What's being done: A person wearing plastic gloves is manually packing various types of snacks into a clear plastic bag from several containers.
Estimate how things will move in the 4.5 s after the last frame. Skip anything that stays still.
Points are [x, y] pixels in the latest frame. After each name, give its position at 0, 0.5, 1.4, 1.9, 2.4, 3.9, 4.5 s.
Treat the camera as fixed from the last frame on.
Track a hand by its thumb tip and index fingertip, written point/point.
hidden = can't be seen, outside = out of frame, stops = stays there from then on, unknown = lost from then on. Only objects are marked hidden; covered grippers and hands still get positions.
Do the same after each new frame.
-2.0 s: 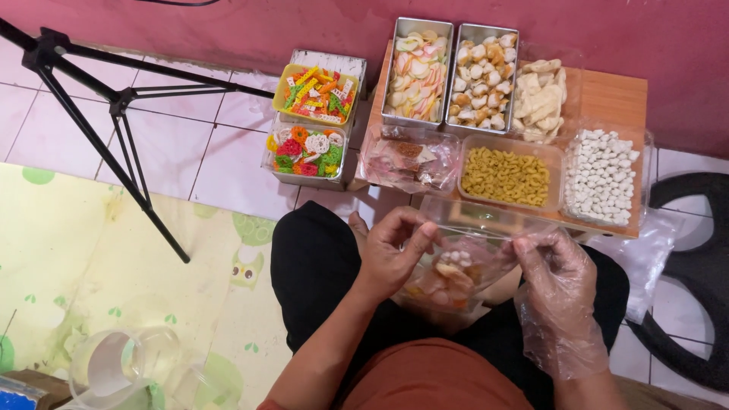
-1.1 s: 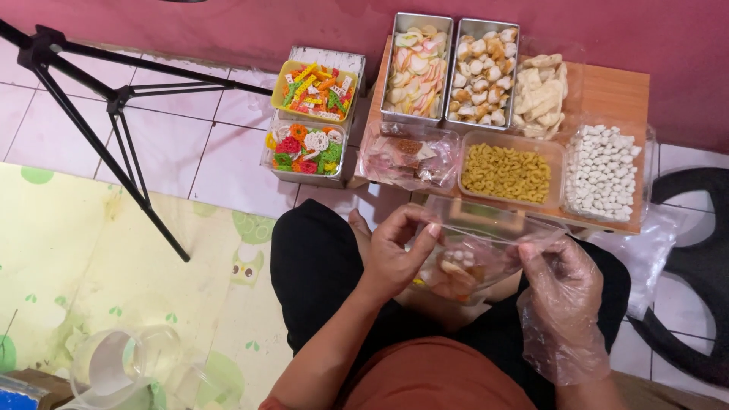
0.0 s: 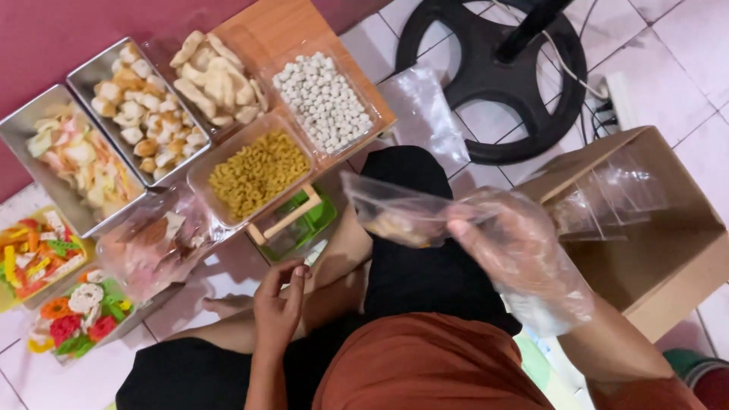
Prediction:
clear plastic bag filled with mixed snacks: [401, 216] [686, 202] [600, 224] [601, 216] [592, 217] hidden hidden
left hand: [300, 274]/[301, 264] [325, 269]/[327, 261] [323, 272]/[325, 265] stops
right hand: [453, 227]/[456, 218] outside [598, 246]/[596, 240] [584, 235]/[610, 220] [590, 221]/[591, 216] [451, 148]/[479, 138] [456, 146]/[479, 141]

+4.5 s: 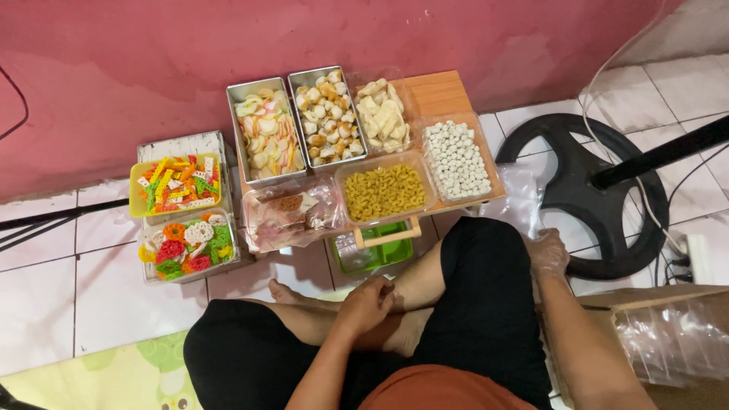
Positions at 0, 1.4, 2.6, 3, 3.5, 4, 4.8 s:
empty clear zip bag: hidden [404, 273] [389, 313] [366, 312] [356, 307] [353, 306] [351, 304]
left hand: [392, 299]/[390, 289] [350, 284]/[342, 250] [299, 297]/[350, 284] [355, 290]/[359, 279] [340, 278]/[341, 272] stops
right hand: [522, 234]/[542, 238] [456, 261]/[459, 253] [430, 271]/[425, 268] [367, 284]/[365, 277] [364, 272]/[369, 268] [355, 271]/[363, 270] [360, 282]/[359, 277]

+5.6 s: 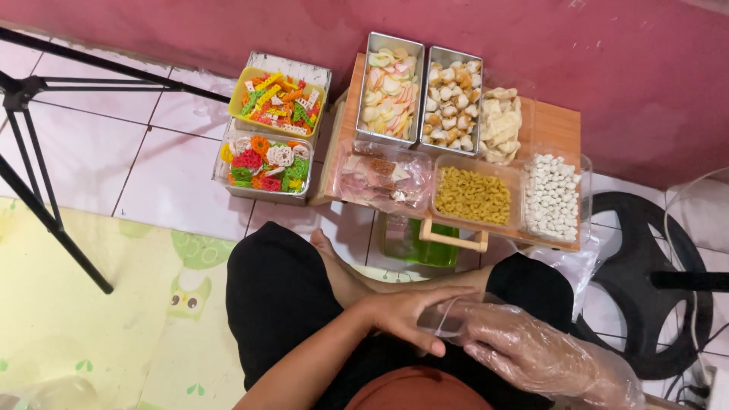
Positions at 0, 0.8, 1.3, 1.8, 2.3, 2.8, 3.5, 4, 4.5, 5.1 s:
empty clear zip bag: [447, 325] [452, 354] [481, 319] [482, 267] [436, 298] [425, 286] [442, 295] [470, 325] [493, 230] [166, 124]
left hand: [435, 352]/[469, 292] [463, 397]/[507, 325] [404, 299]/[443, 247] [401, 237]/[416, 244] [395, 277]/[387, 243] [386, 262]/[386, 239] [384, 266]/[353, 251] [463, 378]/[501, 271] [478, 291]/[501, 169] [219, 126]/[101, 121]
right hand: [469, 351]/[468, 348] outside/[545, 384] [559, 367]/[510, 323] [571, 310]/[527, 278] [444, 355]/[426, 289] [426, 334]/[409, 285] [480, 331]/[449, 305] [559, 303]/[531, 292] [523, 274]/[502, 238] [331, 157]/[319, 143]

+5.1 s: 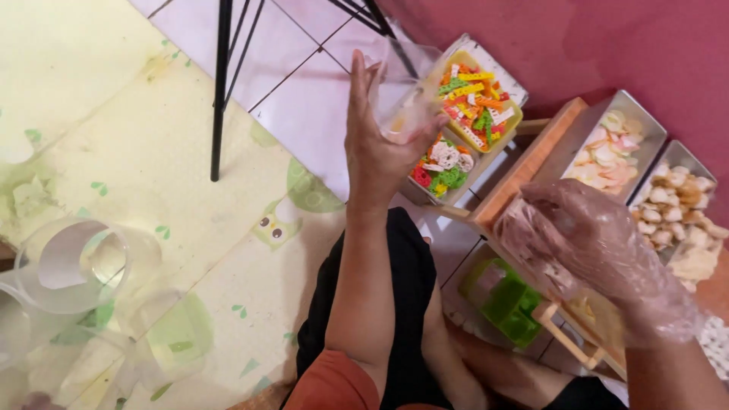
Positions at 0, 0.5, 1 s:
left hand: [450, 122]/[355, 58] [453, 120]/[371, 56] [448, 121]/[370, 55]
right hand: [537, 218]/[534, 196] [454, 190]/[442, 164] [428, 192]/[415, 177]

